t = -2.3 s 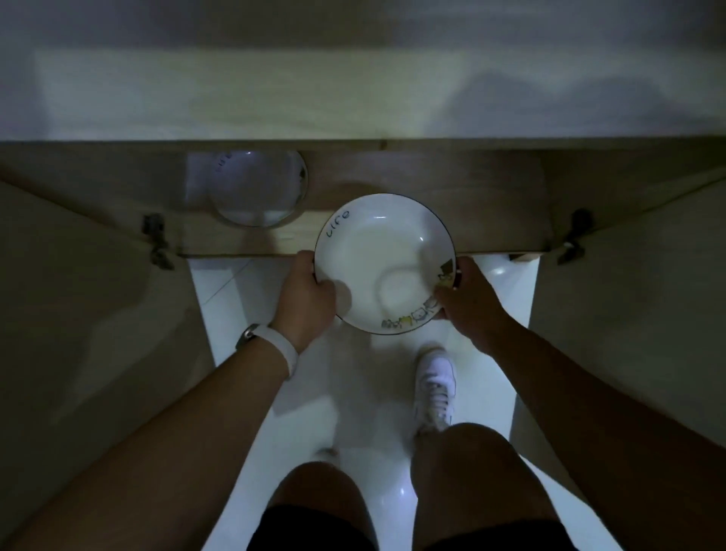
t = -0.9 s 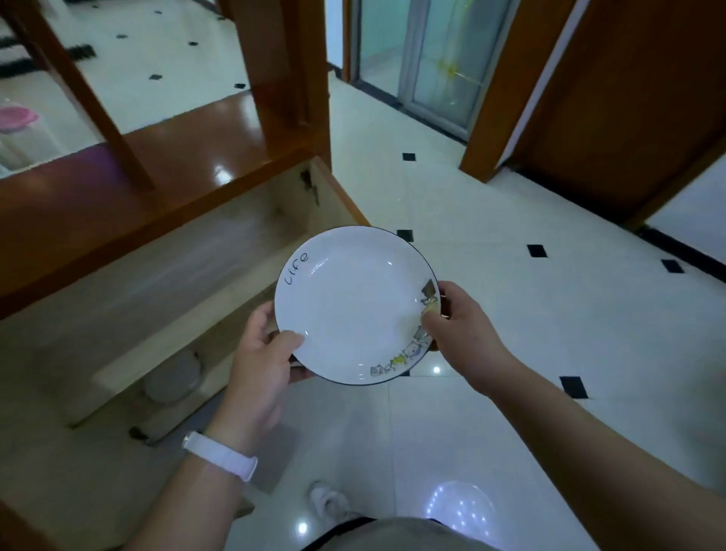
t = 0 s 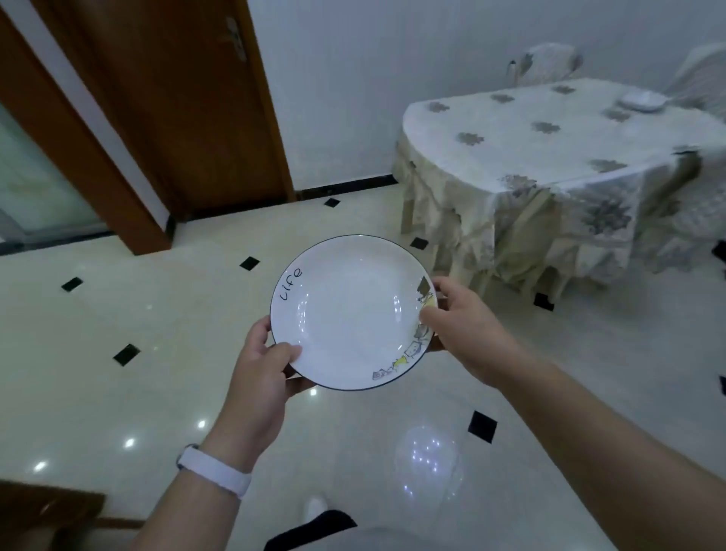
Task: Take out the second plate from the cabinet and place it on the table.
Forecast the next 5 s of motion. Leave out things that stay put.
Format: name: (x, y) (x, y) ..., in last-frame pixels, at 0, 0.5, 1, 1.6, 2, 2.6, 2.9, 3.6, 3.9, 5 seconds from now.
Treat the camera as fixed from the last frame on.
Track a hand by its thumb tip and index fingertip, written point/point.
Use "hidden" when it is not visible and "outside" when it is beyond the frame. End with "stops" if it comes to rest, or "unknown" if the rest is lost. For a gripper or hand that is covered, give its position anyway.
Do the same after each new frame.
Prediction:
white cartoon-print plate: (354, 312) (514, 230) (596, 164) (722, 172) outside outside outside outside outside (670, 126)
left hand: (296, 351)/(298, 315) (456, 242)/(466, 218) (543, 160)/(561, 142) (666, 163)/(689, 149) outside outside outside outside outside/(725, 65) (659, 136)/(656, 123)
right hand: (425, 315)/(406, 294) (576, 254)/(570, 231) (640, 193)/(644, 171) outside outside outside outside outside outside (693, 131)/(683, 124)

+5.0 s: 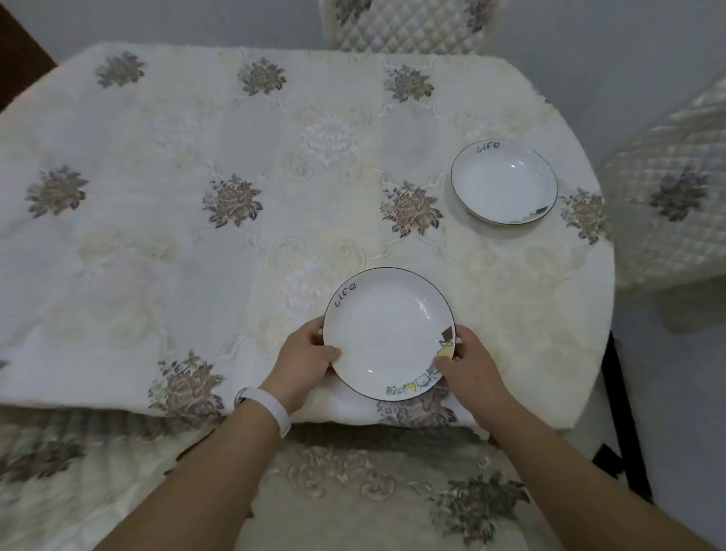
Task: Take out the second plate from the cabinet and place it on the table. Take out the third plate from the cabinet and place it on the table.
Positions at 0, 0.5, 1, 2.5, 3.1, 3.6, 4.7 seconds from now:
left hand: (335, 358)/(345, 322) (338, 357)/(338, 327) (303, 365)/(296, 340) unknown
right hand: (437, 365)/(433, 333) (438, 360)/(435, 334) (458, 329)/(459, 305) unknown

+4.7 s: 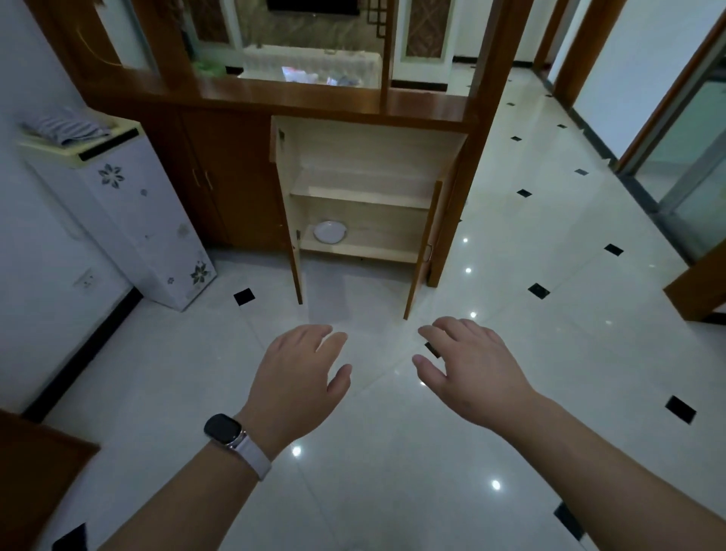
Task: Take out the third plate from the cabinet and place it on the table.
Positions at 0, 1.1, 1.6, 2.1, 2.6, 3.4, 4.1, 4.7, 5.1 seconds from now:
left hand: (343, 368)/(336, 342) (332, 188)/(328, 178) (342, 164)/(340, 158) (328, 149)/(329, 148) (327, 150)/(327, 149) (324, 201)/(321, 199) (318, 238)/(315, 239) (319, 232)/(321, 234) (318, 235)/(321, 233)
right hand: (419, 354)/(420, 333) (365, 177)/(368, 175) (374, 154)/(377, 163) (353, 134)/(359, 140) (347, 142)/(352, 151) (342, 200)/(343, 199) (338, 229)/(342, 229) (340, 235)/(345, 236) (343, 238)/(342, 236)

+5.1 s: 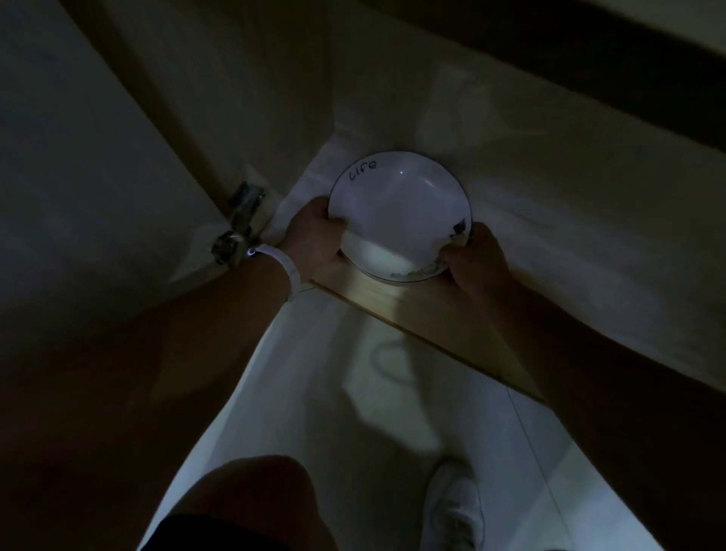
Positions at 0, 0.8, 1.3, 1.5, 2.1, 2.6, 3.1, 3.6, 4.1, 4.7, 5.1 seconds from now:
white cartoon-print plate: (399, 216) (434, 336) hidden hidden hidden hidden hidden hidden hidden hidden hidden
left hand: (345, 220)/(356, 211) (344, 359)/(338, 320) unknown
right hand: (442, 257)/(440, 241) (514, 399)/(513, 341) unknown

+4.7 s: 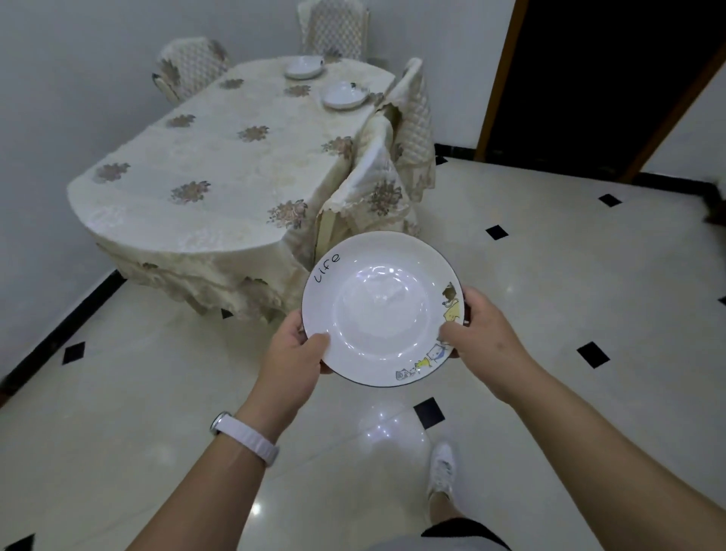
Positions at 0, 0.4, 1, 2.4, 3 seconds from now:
white cartoon-print plate: (383, 309) (458, 212) (421, 137) (283, 128) (284, 156)
left hand: (324, 338)/(332, 313) (408, 233)/(416, 213) (384, 154)/(392, 134) (272, 145)/(270, 138) (278, 172)/(272, 168)
right hand: (443, 330)/(432, 298) (510, 231)/(498, 203) (460, 153)/(451, 132) (309, 123)/(299, 120) (304, 145)/(293, 145)

